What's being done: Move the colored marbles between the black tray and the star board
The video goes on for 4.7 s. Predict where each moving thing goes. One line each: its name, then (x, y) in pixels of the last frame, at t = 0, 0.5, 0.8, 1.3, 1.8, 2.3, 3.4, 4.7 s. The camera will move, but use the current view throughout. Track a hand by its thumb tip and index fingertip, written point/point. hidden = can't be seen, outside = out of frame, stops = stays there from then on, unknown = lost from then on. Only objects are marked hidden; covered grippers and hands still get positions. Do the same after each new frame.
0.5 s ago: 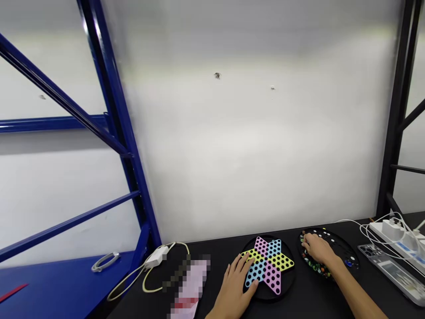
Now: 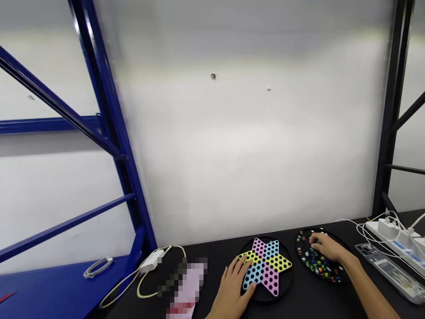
handful of teal marbles: hidden (304, 238) (300, 241) (292, 246) (284, 250) stops

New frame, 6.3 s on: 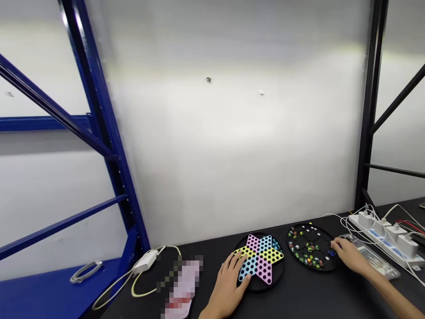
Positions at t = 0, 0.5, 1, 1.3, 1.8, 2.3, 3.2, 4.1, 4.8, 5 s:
handful of dark blue marbles: hidden (329, 238) hidden hidden hidden (277, 272) stops
right hand: (332, 240)/(335, 247) (322, 229)/(321, 235) (265, 248)/(276, 261) (264, 258)/(270, 272) (263, 265)/(265, 269) (287, 266)/(284, 249) (309, 245)/(312, 248) (292, 228)/(294, 236) (295, 217)/(295, 223) (296, 216)/(298, 224)

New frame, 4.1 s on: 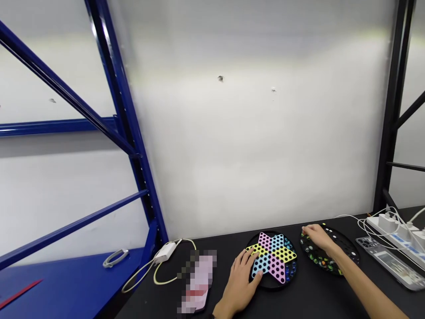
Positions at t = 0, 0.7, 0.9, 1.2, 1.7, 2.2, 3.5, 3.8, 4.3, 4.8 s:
left hand: (262, 270)/(260, 253) (261, 270)/(260, 253) (261, 271)/(259, 253) (261, 271)/(260, 253) (261, 270)/(260, 253) (252, 261)/(258, 255) (253, 266)/(260, 257) stops
right hand: (303, 227)/(305, 235) (307, 216)/(306, 222) (307, 214)/(309, 223) (304, 226)/(307, 228) (270, 237)/(276, 248) (257, 275)/(253, 268) (292, 261)/(292, 265) (266, 287)/(259, 286) (330, 260)/(322, 256) (326, 234)/(320, 232)

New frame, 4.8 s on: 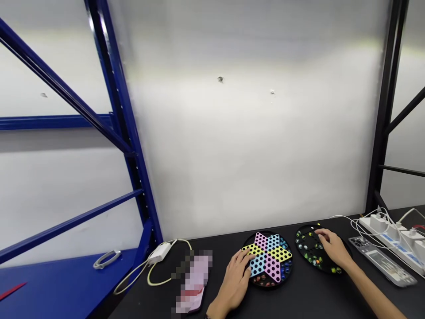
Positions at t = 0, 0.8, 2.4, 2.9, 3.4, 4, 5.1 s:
handful of clear whitish marbles: hidden hidden (316, 224) hidden hidden hidden (318, 247)
right hand: (320, 234)/(315, 233) (300, 242)/(296, 237) (312, 213)/(309, 222) (300, 230)/(301, 234) unknown

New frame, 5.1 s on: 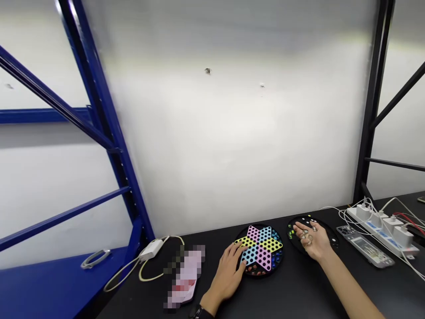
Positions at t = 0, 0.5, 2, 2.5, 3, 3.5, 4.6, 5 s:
handful of clear whitish marbles: (306, 237) hidden (259, 227) stops
right hand: (305, 222)/(301, 222) (259, 219)/(261, 226) (306, 235)/(302, 232) (295, 228)/(291, 227) (294, 222)/(293, 224) (301, 214)/(297, 219) (301, 238)/(304, 240) (308, 244)/(313, 248)

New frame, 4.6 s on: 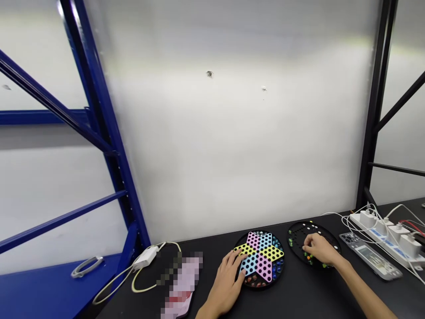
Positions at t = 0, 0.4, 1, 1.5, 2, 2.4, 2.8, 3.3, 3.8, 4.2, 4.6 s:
handful of yellow marbles: hidden hidden hidden (321, 245) (321, 242) (325, 243) (329, 243) hidden hidden hidden hidden
left hand: (245, 269)/(248, 254) (244, 268)/(248, 255) (244, 268)/(248, 255) (244, 268)/(249, 256) (245, 269)/(249, 256) (245, 269)/(249, 256) (245, 268)/(249, 256) (227, 254)/(232, 249) (226, 252)/(232, 249) (229, 253)/(233, 249) (230, 253)/(234, 244)
right hand: (304, 246)/(307, 248) (311, 252)/(316, 256) (312, 252)/(319, 264) (319, 230)/(313, 232) (316, 227)/(314, 228) (326, 242)/(330, 248) (318, 231)/(320, 238) (238, 243)/(241, 257) (232, 256)/(228, 250) (227, 264)/(226, 249) unknown

